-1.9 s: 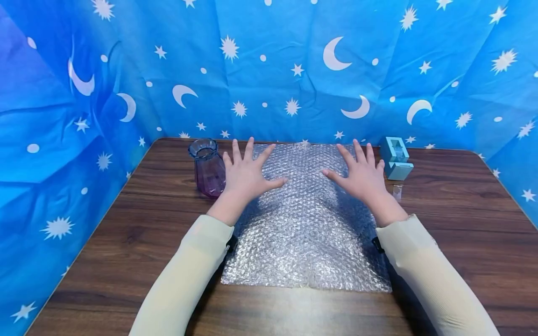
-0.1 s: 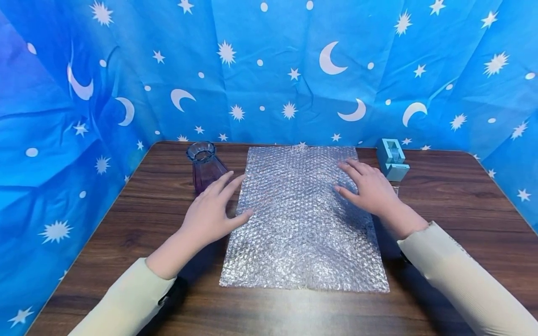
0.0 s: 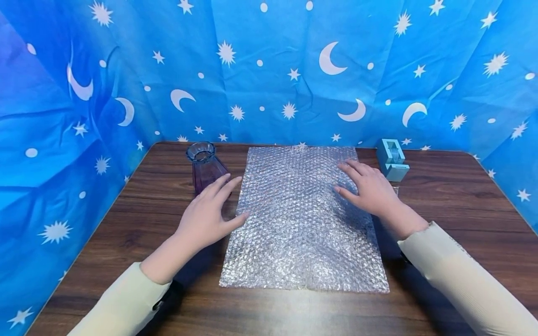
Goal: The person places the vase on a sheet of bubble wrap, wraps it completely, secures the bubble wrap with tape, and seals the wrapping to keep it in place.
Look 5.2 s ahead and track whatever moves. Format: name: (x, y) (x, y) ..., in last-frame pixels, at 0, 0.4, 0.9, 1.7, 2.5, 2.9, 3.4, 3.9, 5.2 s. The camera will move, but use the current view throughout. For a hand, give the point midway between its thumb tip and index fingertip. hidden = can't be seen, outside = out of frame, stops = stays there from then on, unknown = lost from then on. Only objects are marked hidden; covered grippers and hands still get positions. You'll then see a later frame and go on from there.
purple and blue glass vase: (208, 173) (208, 173) (208, 173) (208, 173) (209, 173) (209, 173) (208, 171) (205, 162) (236, 155)
left hand: (232, 195) (206, 198) (178, 179) (185, 170) (197, 173) (201, 176) (198, 172) (196, 163) (223, 158)
right hand: (325, 176) (325, 178) (323, 178) (321, 180) (322, 180) (323, 181) (325, 181) (331, 180) (325, 157)

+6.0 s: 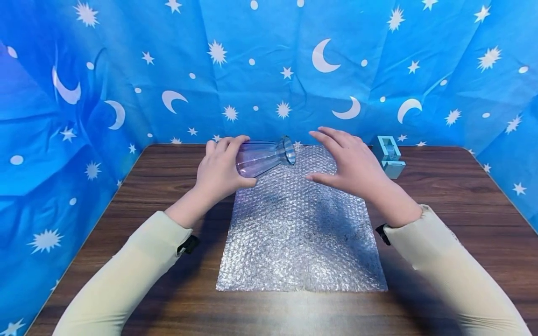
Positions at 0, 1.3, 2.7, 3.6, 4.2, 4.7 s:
purple and blue glass vase: (261, 158) (286, 170) (291, 222) (291, 249) stops
left hand: (241, 159) (264, 169) (270, 222) (270, 247) stops
right hand: (298, 155) (272, 171) (280, 219) (279, 244) (281, 245) (287, 263)

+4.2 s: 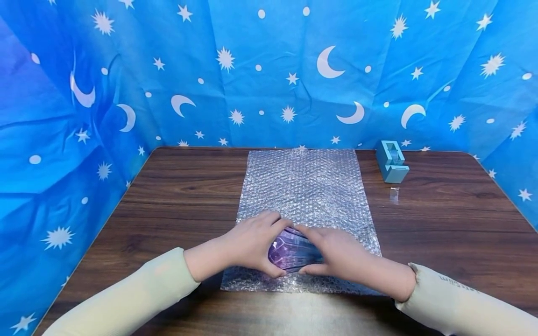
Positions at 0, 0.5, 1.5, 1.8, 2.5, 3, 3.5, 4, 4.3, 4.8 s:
purple and blue glass vase: (298, 250) (297, 249) (296, 246) (296, 244) (290, 238) (293, 235) (295, 228) (294, 223) (294, 222) (293, 217)
bubble wrap sheet: (305, 215) (305, 215) (305, 214) (305, 214) (305, 209) (304, 207) (305, 203) stops
left hand: (277, 247) (277, 246) (276, 241) (276, 239) (277, 258) (278, 239) (276, 228) (278, 221) (277, 216) (278, 209)
right hand: (285, 245) (291, 263) (286, 247) (283, 242) (283, 235) (283, 231) (286, 224) (285, 232) (281, 239) (277, 225)

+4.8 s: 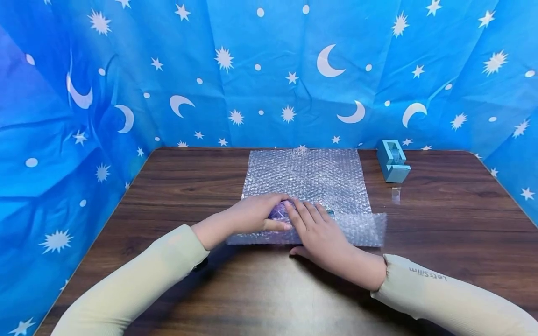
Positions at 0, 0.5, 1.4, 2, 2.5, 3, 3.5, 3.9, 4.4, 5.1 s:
purple and blue glass vase: (293, 217) (293, 215) (293, 213) (294, 210) (294, 209) (294, 206) (294, 207) (294, 211) (293, 220) (293, 212)
left hand: (278, 210) (279, 206) (278, 198) (274, 220) (275, 211) (273, 207) (274, 206) (275, 210) (274, 218) (272, 210)
right hand: (278, 226) (280, 219) (281, 215) (283, 209) (281, 208) (279, 204) (280, 204) (281, 207) (277, 215) (280, 217)

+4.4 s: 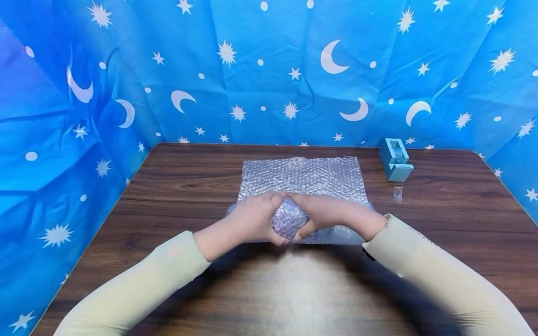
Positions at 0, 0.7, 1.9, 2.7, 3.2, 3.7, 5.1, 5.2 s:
purple and blue glass vase: (294, 218) (293, 211) (292, 205) stops
left hand: (275, 216) (273, 208) (273, 200) (273, 200) (274, 193) (270, 183) (271, 206) (271, 204)
right hand: (278, 213) (281, 216) (273, 207) (272, 204) (271, 204) (271, 204) (274, 201) (274, 201)

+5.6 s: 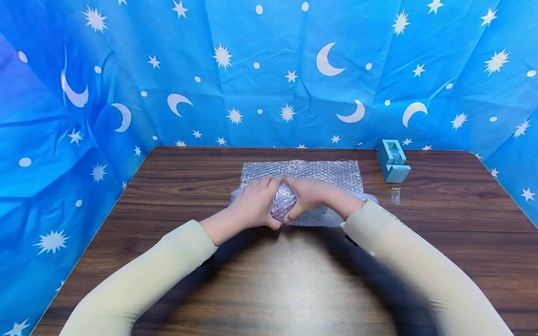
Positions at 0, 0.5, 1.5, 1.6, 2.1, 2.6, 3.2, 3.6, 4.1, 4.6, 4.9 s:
purple and blue glass vase: (287, 201) (285, 193) (289, 191) (289, 191) (288, 192) (285, 189) (285, 186) stops
bubble wrap sheet: (301, 196) (301, 192) (301, 192) (301, 191) (302, 191) (302, 188) stops
left hand: (270, 200) (270, 194) (273, 193) (272, 192) (271, 187) (270, 189) (269, 183) (269, 178) (266, 175) (262, 177) (261, 183)
right hand: (272, 197) (268, 197) (276, 186) (275, 189) (275, 198) (270, 192) (268, 187) (268, 184) stops

